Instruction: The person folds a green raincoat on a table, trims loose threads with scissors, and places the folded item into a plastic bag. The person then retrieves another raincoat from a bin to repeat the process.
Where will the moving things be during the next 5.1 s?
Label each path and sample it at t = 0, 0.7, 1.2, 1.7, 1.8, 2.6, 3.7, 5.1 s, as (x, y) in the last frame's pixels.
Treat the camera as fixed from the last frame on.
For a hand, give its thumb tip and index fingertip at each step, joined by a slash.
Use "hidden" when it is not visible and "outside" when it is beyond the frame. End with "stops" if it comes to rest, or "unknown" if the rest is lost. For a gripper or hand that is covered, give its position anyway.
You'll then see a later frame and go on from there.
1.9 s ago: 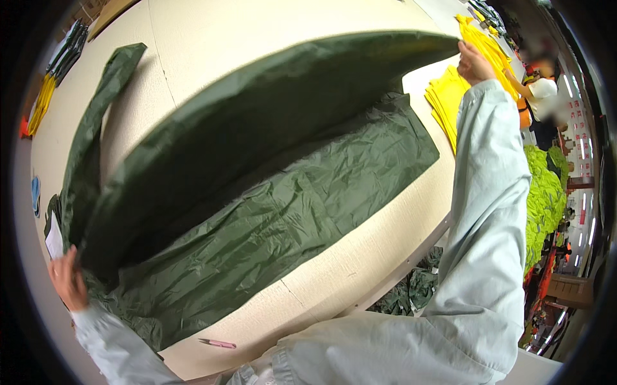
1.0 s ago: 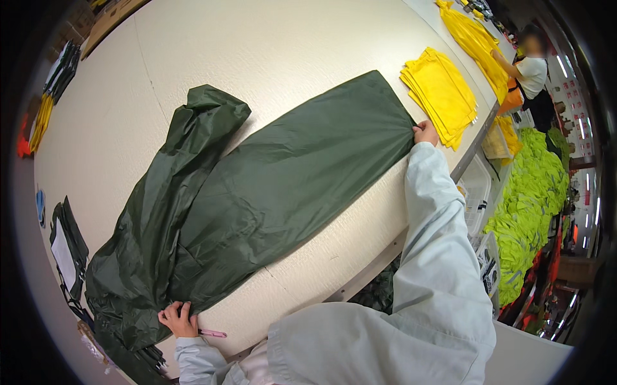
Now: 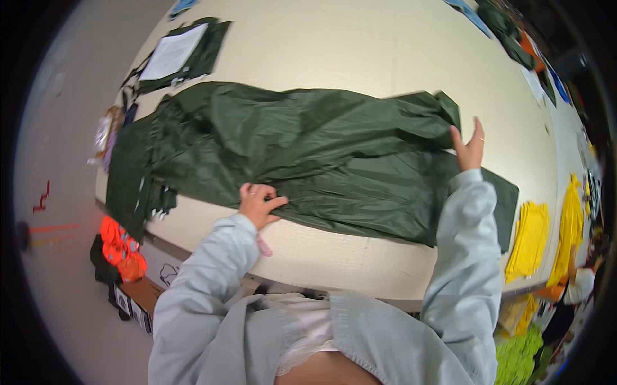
dark green raincoat: (313, 164) (239, 172) (227, 179) (239, 177) (287, 174) (276, 167) (328, 182) (344, 177)
left hand: (277, 220)/(284, 202) (186, 133)/(177, 111) (167, 131)/(173, 128) (160, 130)/(162, 121) (162, 124)/(162, 118) (172, 109)/(169, 110) (251, 179)/(248, 156) (251, 172)/(248, 150)
right hand: (449, 131)/(471, 122) (496, 351)/(510, 335) (389, 380)/(398, 370) (515, 302)/(521, 284) (498, 253)/(503, 248) (243, 202)/(254, 212) (417, 151)/(430, 154) (445, 160)/(444, 156)

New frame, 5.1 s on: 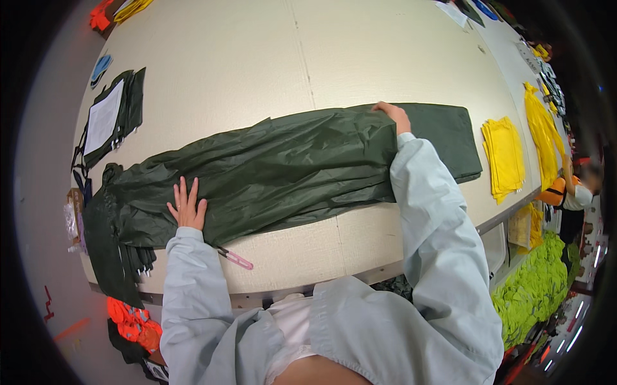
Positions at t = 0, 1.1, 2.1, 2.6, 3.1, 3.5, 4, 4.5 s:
dark green raincoat: (289, 168) (297, 168) (289, 172) (253, 137) (238, 173) (229, 175) (238, 192) (228, 200)
left hand: (205, 199)/(195, 180) (207, 180)/(194, 153) (327, 174)/(323, 149) (377, 181)/(372, 160) (354, 222)/(351, 198) (350, 239)/(345, 218) (186, 228)/(180, 220) (197, 261)/(195, 256)
right hand: (382, 114)/(380, 111) (343, 159)/(353, 132) (423, 139)/(419, 134) (200, 172)/(195, 158) (338, 139)/(341, 118) (303, 159)/(311, 132) (360, 154)/(358, 129) (251, 196)/(269, 187)

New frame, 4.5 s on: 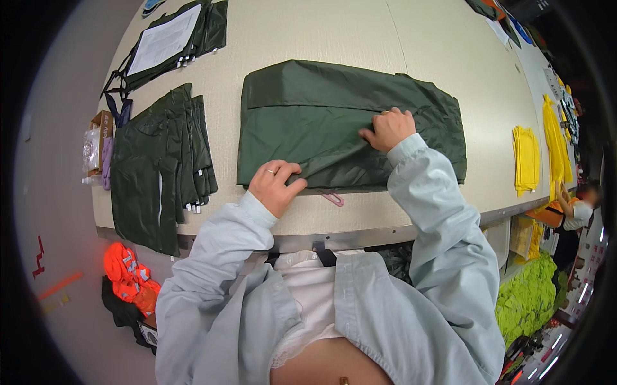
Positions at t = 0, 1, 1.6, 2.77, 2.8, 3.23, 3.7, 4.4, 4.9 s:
dark green raincoat: (347, 128) (340, 132) (339, 122) (323, 132) (322, 131) (311, 145) (311, 144) (324, 140) (349, 147)
left hand: (298, 187)/(300, 180) (256, 145)/(244, 128) (262, 165)/(271, 158) (247, 125)/(241, 122) (244, 128)/(235, 126) (293, 211)/(289, 206) (298, 183)/(287, 177) (285, 195)/(272, 193) (343, 207)/(333, 190)
right hand: (362, 131)/(377, 128) (365, 100)/(363, 97) (289, 120)/(291, 109) (300, 104)/(299, 83) (300, 105)/(297, 86) (301, 111)/(295, 106) (305, 105)/(293, 100) (313, 81)/(281, 73) (334, 94)/(323, 78)

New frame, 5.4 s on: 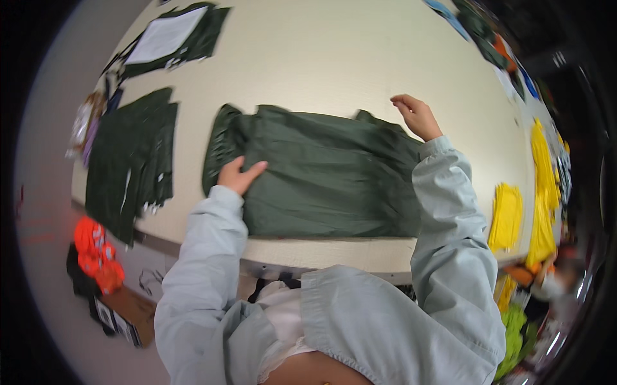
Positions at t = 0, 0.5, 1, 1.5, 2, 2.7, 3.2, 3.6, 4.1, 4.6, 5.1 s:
dark green raincoat: (323, 173) (323, 176) (316, 172) (303, 175) (313, 175) (303, 173) (310, 173) (315, 175) (319, 168) (256, 148) (278, 166)
left hand: (264, 167)/(248, 159) (220, 159)/(219, 152) (211, 154)/(209, 150) (202, 137)/(202, 133) (229, 141)/(239, 118) (236, 150)/(234, 114) (230, 149)/(229, 114) (337, 165)/(342, 141) (322, 158)/(326, 136) (189, 128)/(226, 135) (255, 247)/(277, 212)
right hand: (397, 107)/(392, 102) (418, 151)/(418, 150) (389, 130)/(393, 127) (333, 128)/(346, 124) (369, 170)/(381, 151) (317, 131)/(332, 116) (332, 194)/(352, 171) (402, 204)/(400, 201) (391, 181)/(396, 173) (242, 169)/(265, 149) (239, 263)/(236, 244)

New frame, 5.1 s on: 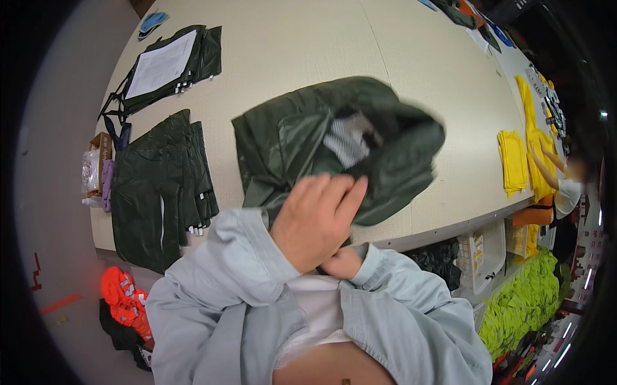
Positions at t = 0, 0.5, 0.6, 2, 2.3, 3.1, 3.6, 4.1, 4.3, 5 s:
dark green raincoat: (333, 149) (304, 181) (305, 180) (307, 196) (311, 202) (295, 165) (313, 164) (325, 168) (332, 165) (361, 213)
dark green storage bag: (149, 190) (149, 190) (149, 190) (149, 190) (149, 190) (149, 190) (149, 190) (142, 205) (154, 205) (304, 148)
left hand: (337, 223)/(357, 180) (264, 199)/(243, 184) (268, 195)/(249, 184) (266, 210)/(279, 210) (286, 214)/(274, 202) (291, 190)/(282, 178) (301, 197)/(303, 181) (156, 223)/(154, 224) (151, 206)/(151, 207) (329, 185)/(322, 183)
right hand: (312, 253)/(304, 235) (368, 167)/(372, 162) (356, 167)/(358, 167) (341, 170)/(348, 160) (337, 188)/(358, 149) (291, 189)/(295, 164) (313, 159)/(321, 145) (328, 152)/(332, 141) (341, 151)/(338, 141) (351, 195)/(350, 181)

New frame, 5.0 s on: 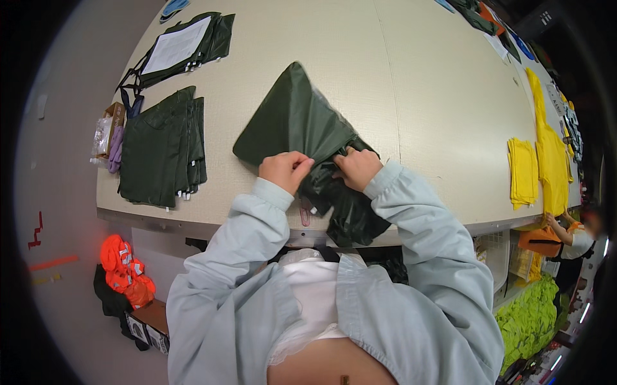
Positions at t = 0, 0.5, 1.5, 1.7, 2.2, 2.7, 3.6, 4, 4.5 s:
dark green raincoat: (347, 197) (330, 199) (309, 207) (328, 199) (329, 183) (324, 168) (305, 164) (317, 171) (325, 145)
dark green storage bag: (294, 123) (314, 101) (296, 108) (328, 110) (321, 105) (320, 104) (290, 100) (300, 95) (302, 101)
left hand: (312, 161)/(307, 159) (269, 111)/(291, 108) (346, 137)/(351, 131) (357, 162)/(364, 159) (320, 155)/(317, 154) (314, 147)/(300, 127) (287, 142)/(279, 142) (309, 141)/(298, 146) (298, 135)/(285, 143)
right hand: (338, 177)/(340, 164) (350, 163)/(351, 153) (315, 129)/(318, 116) (316, 126)/(319, 114) (319, 113)/(321, 101) (327, 111)/(328, 101) (285, 114)/(286, 103) (295, 101)/(296, 90) (330, 163)/(336, 148)

